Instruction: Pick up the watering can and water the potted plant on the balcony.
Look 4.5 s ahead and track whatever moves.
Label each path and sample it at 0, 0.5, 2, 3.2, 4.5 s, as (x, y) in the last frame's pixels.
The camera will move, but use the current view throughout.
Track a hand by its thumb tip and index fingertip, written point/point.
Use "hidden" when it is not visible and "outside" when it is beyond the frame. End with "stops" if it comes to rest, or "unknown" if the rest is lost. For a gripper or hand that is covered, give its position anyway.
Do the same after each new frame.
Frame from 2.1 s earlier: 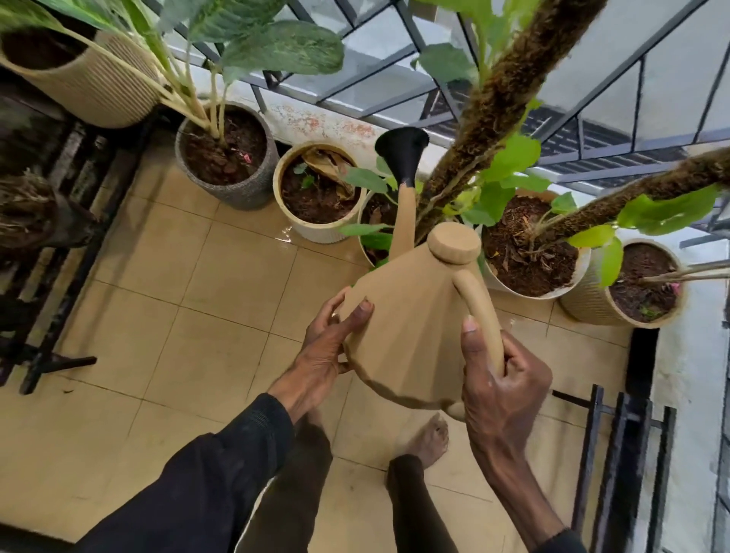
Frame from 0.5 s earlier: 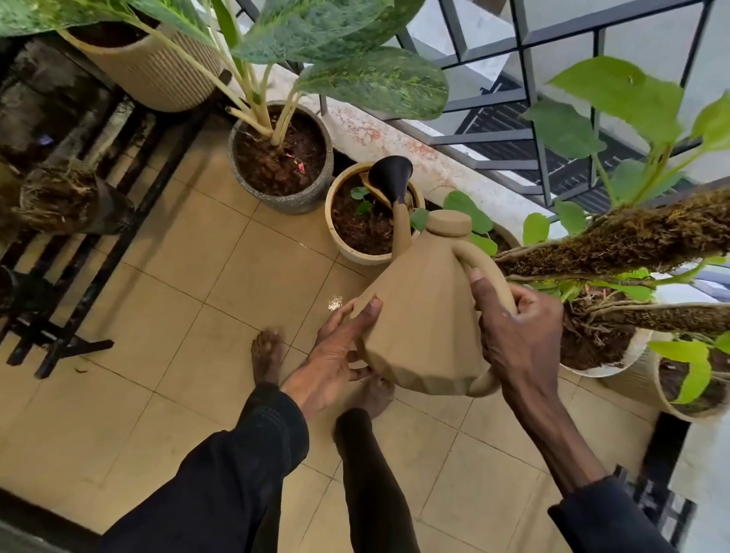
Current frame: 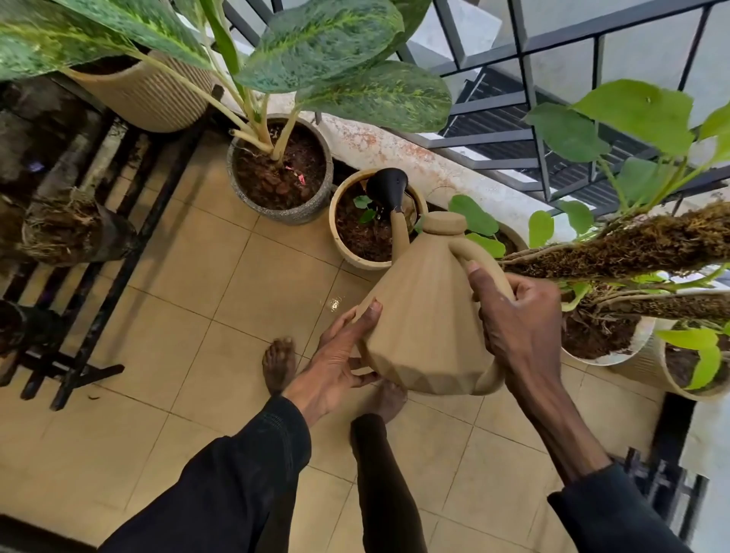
beige watering can with black nozzle: (431, 312) (412, 320) (411, 326) (415, 341) (420, 350)
left hand: (384, 309)/(369, 307) (368, 315)/(354, 317) (362, 328)/(349, 320) (368, 323)/(361, 317) (383, 332)/(365, 315)
right hand: (474, 261)/(483, 310) (451, 263)/(457, 308) (446, 282)/(457, 327) (473, 341)/(468, 364) (487, 339)/(475, 384)

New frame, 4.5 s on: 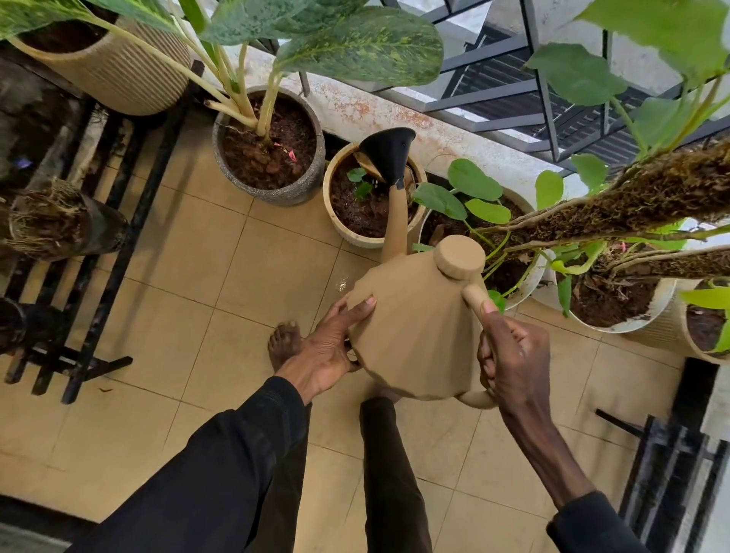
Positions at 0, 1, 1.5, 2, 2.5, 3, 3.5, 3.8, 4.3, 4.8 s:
beige watering can with black nozzle: (420, 324) (426, 335) (418, 333) (371, 327) (297, 288) (262, 248) (282, 220) (273, 221) (267, 222) (268, 219)
left hand: (380, 307)/(363, 292) (385, 318)/(364, 296) (378, 317)/(360, 296) (329, 311)/(325, 295) (247, 279)/(265, 280) (217, 253)/(246, 271) (235, 231)/(272, 258) (227, 234)/(264, 264) (222, 235)/(258, 261) (222, 232)/(257, 259)
right hand: (491, 307)/(481, 356) (498, 322)/(491, 371) (490, 317)/(483, 368) (432, 308)/(435, 363) (318, 226)/(352, 292) (259, 154)/(274, 212) (264, 109)/(291, 172) (255, 105)/(277, 169) (252, 108)/(268, 170) (254, 107)/(266, 166)

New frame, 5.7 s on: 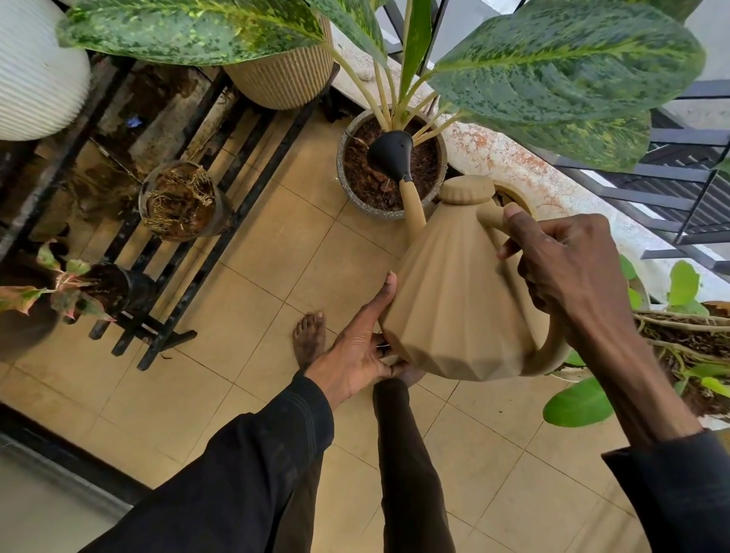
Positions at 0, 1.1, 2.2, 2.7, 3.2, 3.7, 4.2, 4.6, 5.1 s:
beige watering can with black nozzle: (459, 292) (469, 296) (457, 296) (458, 301) (463, 293) (487, 295) (221, 137) outside outside
left hand: (396, 287)/(396, 301) (396, 290)/(399, 302) (396, 291)/(388, 298) (385, 295)/(389, 305) (389, 280)/(380, 286) (353, 247)/(349, 254) (74, 115)/(191, 160) outside/(83, 91) outside/(59, 52)
right hand: (512, 202)/(502, 258) (530, 209)/(515, 267) (518, 213)/(504, 271) (519, 211)/(507, 273) (576, 209)/(542, 285) unknown

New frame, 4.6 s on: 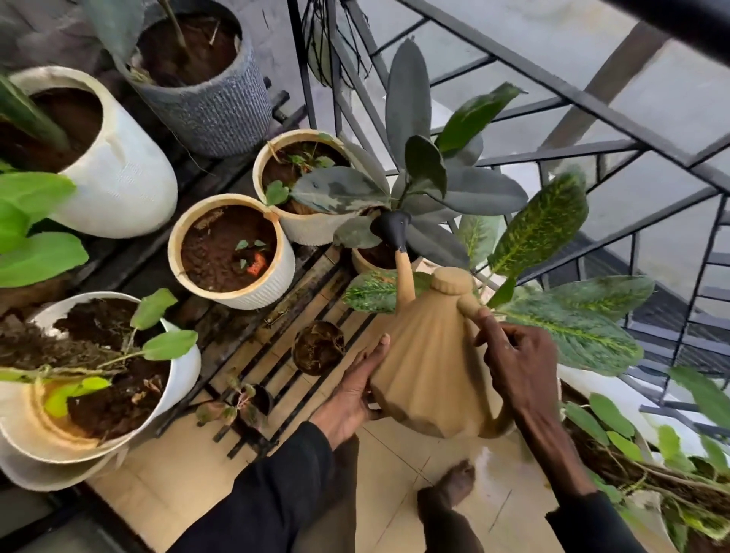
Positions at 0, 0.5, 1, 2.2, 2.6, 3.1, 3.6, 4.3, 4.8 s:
beige watering can with black nozzle: (438, 360) (422, 330) (426, 310) (444, 292) (445, 293) (442, 296) (440, 306) (435, 310) (432, 312)
left hand: (394, 343)/(389, 349) (381, 315)/(387, 336) (383, 303)/(389, 329) (397, 283)/(405, 317) (397, 285)/(406, 317) (396, 288)/(402, 318) (397, 294)/(402, 315) (393, 299)/(396, 314) (392, 301)/(391, 316)
right hand: (486, 308)/(480, 352) (452, 262)/(454, 306) (450, 234)/(461, 285) (459, 205)/(472, 246) (460, 204)/(465, 245) (462, 212)/(469, 253) (472, 232)/(476, 283) (481, 249)/(468, 288) (477, 253)/(468, 290)

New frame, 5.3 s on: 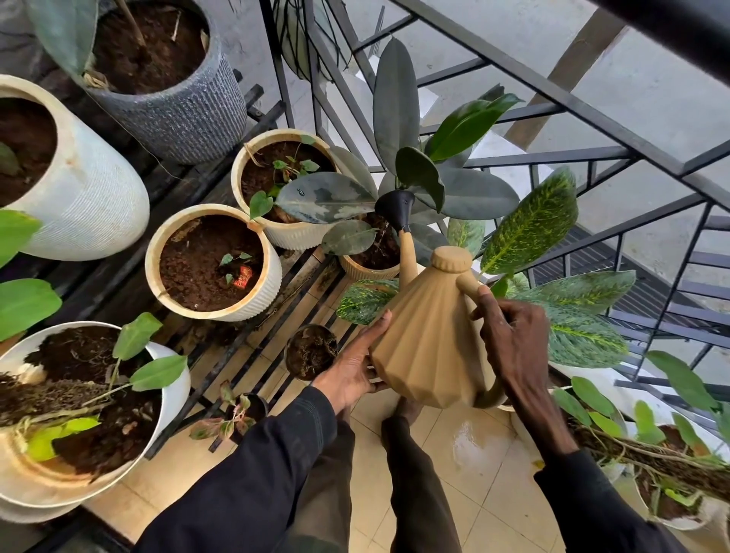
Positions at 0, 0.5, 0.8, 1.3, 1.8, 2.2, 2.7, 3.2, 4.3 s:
beige watering can with black nozzle: (433, 335) (433, 341) (434, 344) (436, 343) (438, 340) (436, 341) (456, 343) (494, 322) (304, 194)
left hand: (390, 321)/(386, 330) (395, 325)/(388, 333) (395, 328)/(388, 336) (397, 330)/(391, 336) (398, 327)/(389, 335) (399, 326)/(381, 328) (418, 326)/(388, 327) (450, 310)/(402, 310) (246, 207)/(285, 241)
right hand: (482, 285)/(472, 317) (487, 294)/(473, 324) (491, 297)/(474, 328) (496, 299)/(479, 335) (500, 296)/(478, 328) (503, 296)/(484, 330) (525, 295)/(506, 329) (572, 262)/(545, 303) (288, 85)/(335, 122)

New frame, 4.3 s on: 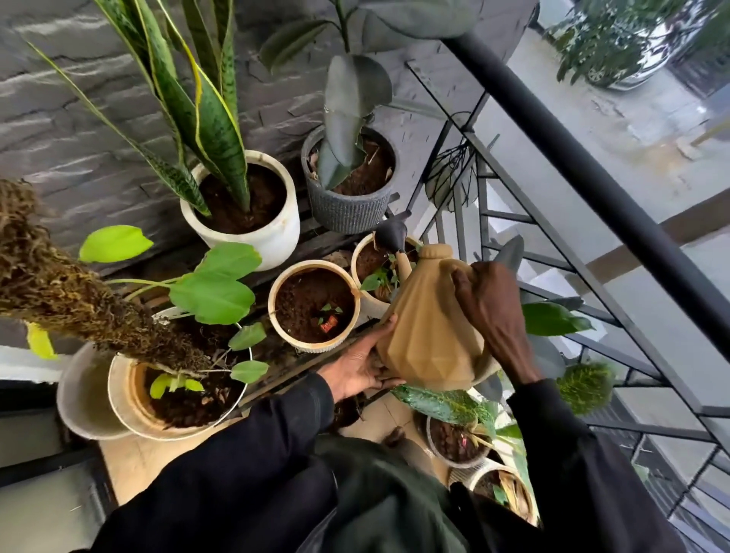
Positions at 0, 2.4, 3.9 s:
beige watering can with black nozzle: (435, 324) (439, 297) (435, 311)
left hand: (403, 321)/(398, 335) (404, 295)/(405, 314) (404, 301)/(399, 309)
right hand: (455, 267)/(474, 298) (455, 235)/(467, 249) (468, 265)/(481, 299)

